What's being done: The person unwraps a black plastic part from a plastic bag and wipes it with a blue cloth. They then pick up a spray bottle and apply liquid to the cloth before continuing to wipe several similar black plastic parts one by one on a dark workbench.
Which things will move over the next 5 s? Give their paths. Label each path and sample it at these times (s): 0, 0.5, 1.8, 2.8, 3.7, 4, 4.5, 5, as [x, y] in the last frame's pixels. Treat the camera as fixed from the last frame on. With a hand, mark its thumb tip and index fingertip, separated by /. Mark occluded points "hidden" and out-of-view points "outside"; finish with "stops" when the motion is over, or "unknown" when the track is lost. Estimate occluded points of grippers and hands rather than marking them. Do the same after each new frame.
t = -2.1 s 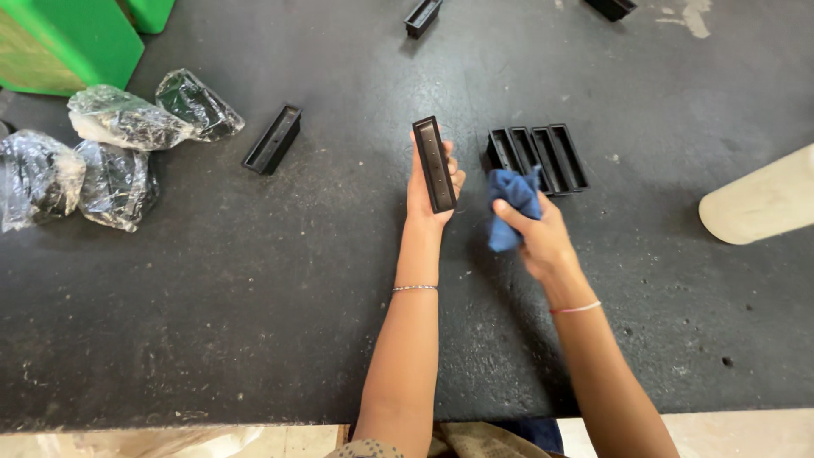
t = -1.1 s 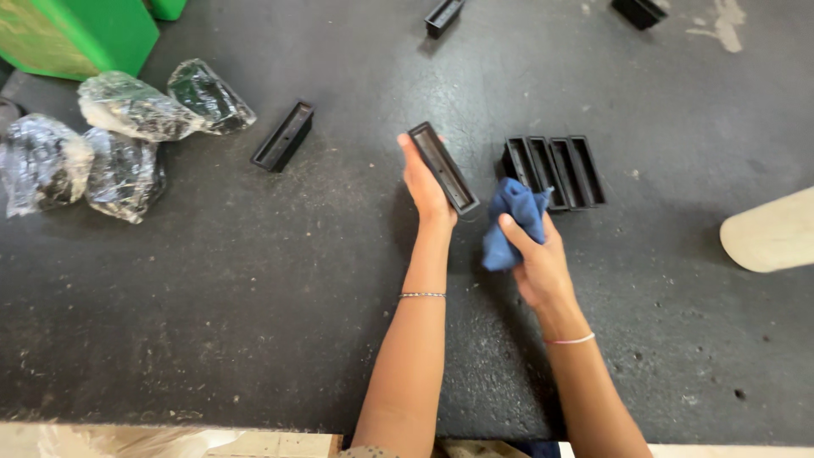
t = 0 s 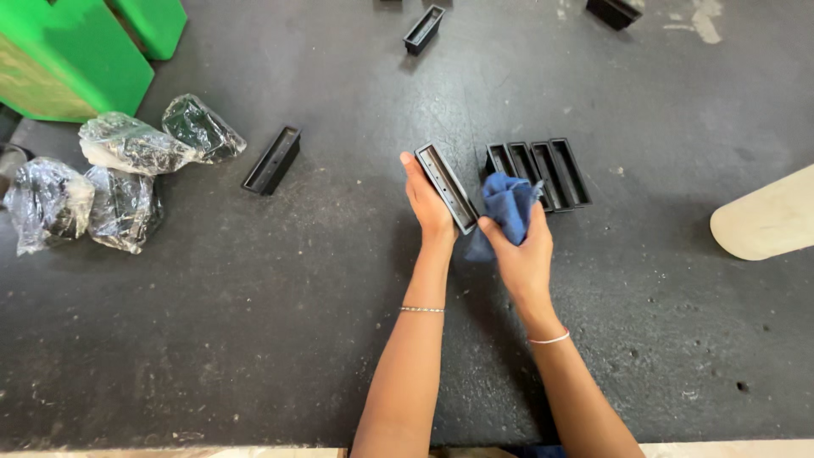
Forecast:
blue cloth: [507, 210] [566, 201] [606, 199] [451, 173] [632, 191] stops
black rectangular plastic part: [446, 188] [487, 208] [494, 203] [434, 166] [416, 161] [424, 156] [419, 160] [430, 160]
left hand: [402, 159]/[439, 169] [478, 157]/[493, 185] [461, 155]/[498, 180] [407, 149]/[433, 147] [395, 140]/[392, 121] [404, 153]/[393, 132] [406, 194]/[379, 156] [430, 193]/[403, 166]
right hand: [484, 223]/[510, 191] [544, 203]/[570, 182] [582, 198]/[613, 180] [458, 198]/[453, 171] [626, 193]/[639, 188] [627, 193]/[639, 189] [624, 194]/[637, 188] [630, 191]/[643, 189]

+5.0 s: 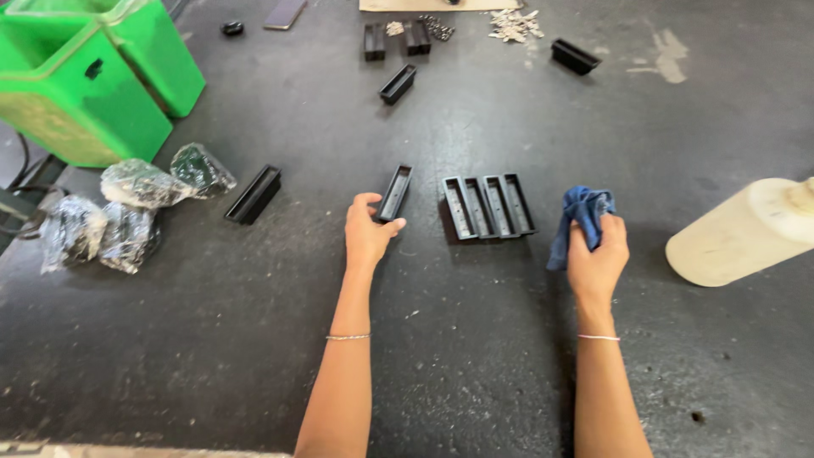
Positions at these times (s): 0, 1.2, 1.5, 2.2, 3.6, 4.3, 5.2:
blue cloth: [580, 219] [591, 216] [578, 218] [529, 221] [509, 237] [463, 252] [462, 266]
black rectangular plastic part: [394, 193] [449, 72] stops
black rectangular plastic part: [459, 209] [455, 210] [430, 219] [470, 240] [451, 242] [452, 241] [403, 225]
left hand: [401, 224]/[377, 200] [450, 206]/[439, 212] [419, 216]/[418, 225] [472, 218]/[484, 206] [447, 209]/[460, 200] [448, 208]/[463, 200] [394, 206]/[396, 194]
right hand: [578, 218]/[591, 216] [590, 215]/[600, 211] [576, 216]/[582, 215] [519, 231]/[530, 213] [507, 251]/[508, 231] [480, 272]/[468, 247] [451, 275]/[451, 252]

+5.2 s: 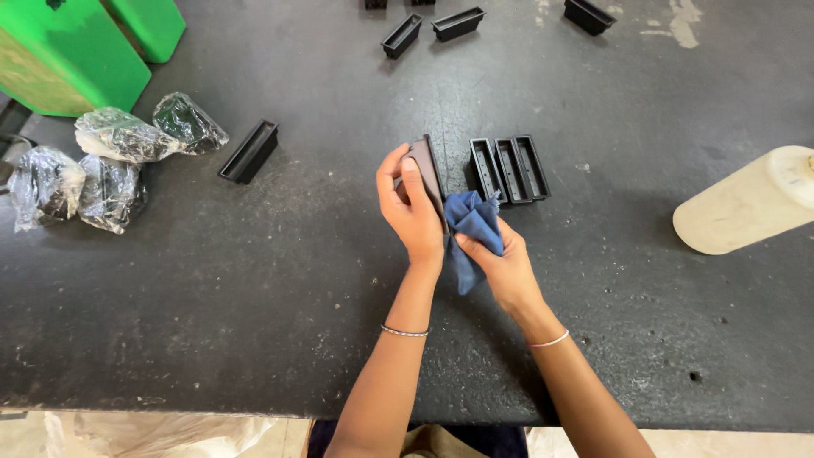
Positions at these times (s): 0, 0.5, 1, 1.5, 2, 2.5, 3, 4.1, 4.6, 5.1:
blue cloth: [472, 230] [529, 205] [576, 193] [558, 193] [525, 204] [562, 201] [550, 206] [499, 240] [501, 223] [513, 215]
black rectangular plastic part: [425, 183] [463, 195] [523, 229] [506, 231] [490, 234] [515, 233] [515, 224] [498, 198] [450, 187] [434, 185]
left hand: [407, 165]/[407, 153] [440, 165]/[447, 149] [524, 197]/[535, 184] [513, 196]/[519, 186] [496, 191]/[510, 181] [522, 200]/[534, 186] [515, 194]/[528, 180] [487, 179]/[496, 163] [425, 158]/[431, 143] [420, 169]/[430, 154]
right hand: [461, 239]/[461, 216] [520, 204]/[523, 178] [560, 194]/[575, 173] [547, 206]/[562, 188] [523, 221]/[528, 197] [541, 204]/[549, 184] [534, 206]/[538, 182] [484, 239]/[476, 224] [488, 234]/[496, 214] [495, 226]/[505, 204]

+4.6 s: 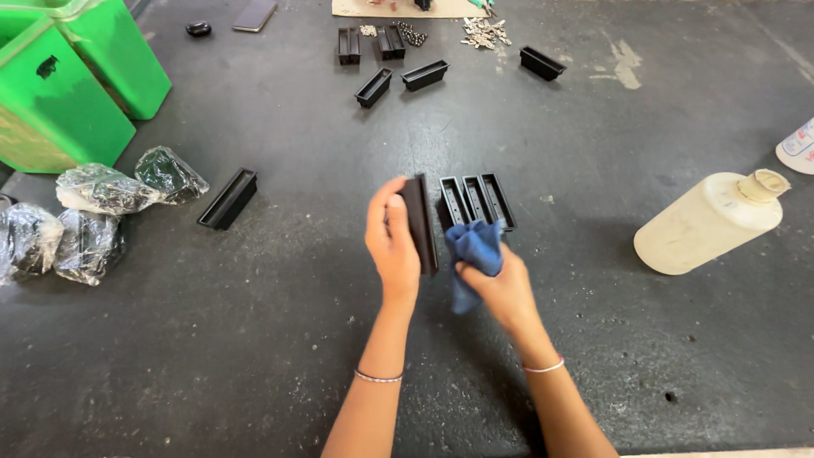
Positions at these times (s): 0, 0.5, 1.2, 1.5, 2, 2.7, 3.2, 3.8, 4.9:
blue cloth: [473, 256] [483, 247] [493, 243] [495, 240] [486, 219] [398, 250] [399, 233] [460, 272] [407, 184]
black rectangular plastic part: [420, 224] [409, 223] [409, 227] [411, 227] [419, 230] [414, 213] [410, 219] [394, 220] [422, 232]
left hand: [394, 198]/[400, 184] [394, 208]/[404, 193] [398, 207]/[418, 198] [393, 204]/[420, 198] [410, 207]/[430, 187] [400, 203]/[419, 182] [400, 203]/[416, 183] [378, 199]/[394, 187] [399, 194]/[423, 197]
right hand: [461, 267]/[468, 247] [467, 259]/[476, 237] [473, 252]/[480, 229] [477, 252]/[485, 232] [478, 232]/[491, 204] [415, 267]/[402, 241] [416, 258]/[405, 232] [451, 280]/[453, 269] [422, 204]/[415, 175]

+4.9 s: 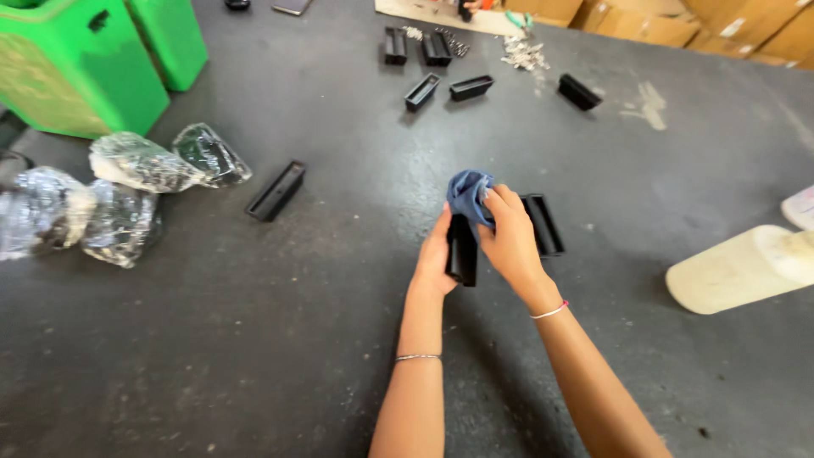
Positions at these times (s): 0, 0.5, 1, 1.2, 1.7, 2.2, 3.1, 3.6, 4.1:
blue cloth: [471, 198] [475, 224] [480, 319] [548, 243] [489, 216] [439, 193] [518, 300] hidden hidden
black rectangular plastic part: [463, 246] [470, 256] [439, 233] [438, 233] [445, 233] [446, 246] [442, 248] [441, 223] [432, 212]
left hand: [446, 205]/[466, 211] [450, 214]/[472, 212] [419, 202]/[441, 186] [416, 206]/[442, 191] [426, 203]/[453, 200] [433, 207]/[447, 205] [429, 211]/[446, 226] [411, 204]/[418, 188] [413, 213]/[401, 198]
right hand: [482, 220]/[482, 192] [494, 250]/[484, 224] [501, 338]/[481, 312] [562, 271]/[549, 225] [639, 126]/[650, 83] [461, 216]/[450, 194] [537, 321]/[525, 297] [778, 178]/outside [802, 156]/outside

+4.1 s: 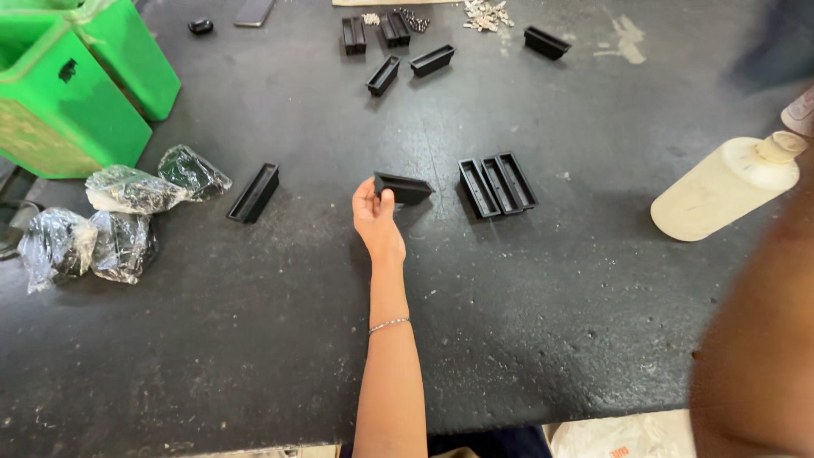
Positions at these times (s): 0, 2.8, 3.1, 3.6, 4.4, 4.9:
blue cloth: hidden [586, 192] [588, 190] [587, 192] [521, 225] [411, 155]
black rectangular plastic part: [403, 188] [411, 88] stops
black rectangular plastic part: [477, 188] [477, 188] [477, 188] [463, 193] [404, 196] [404, 207]
right hand: [721, 56]/[752, 18] [574, 193]/[582, 180] [577, 192]/[584, 178] [575, 194]/[581, 180] [534, 202]/[512, 202] [425, 170]/[414, 151]

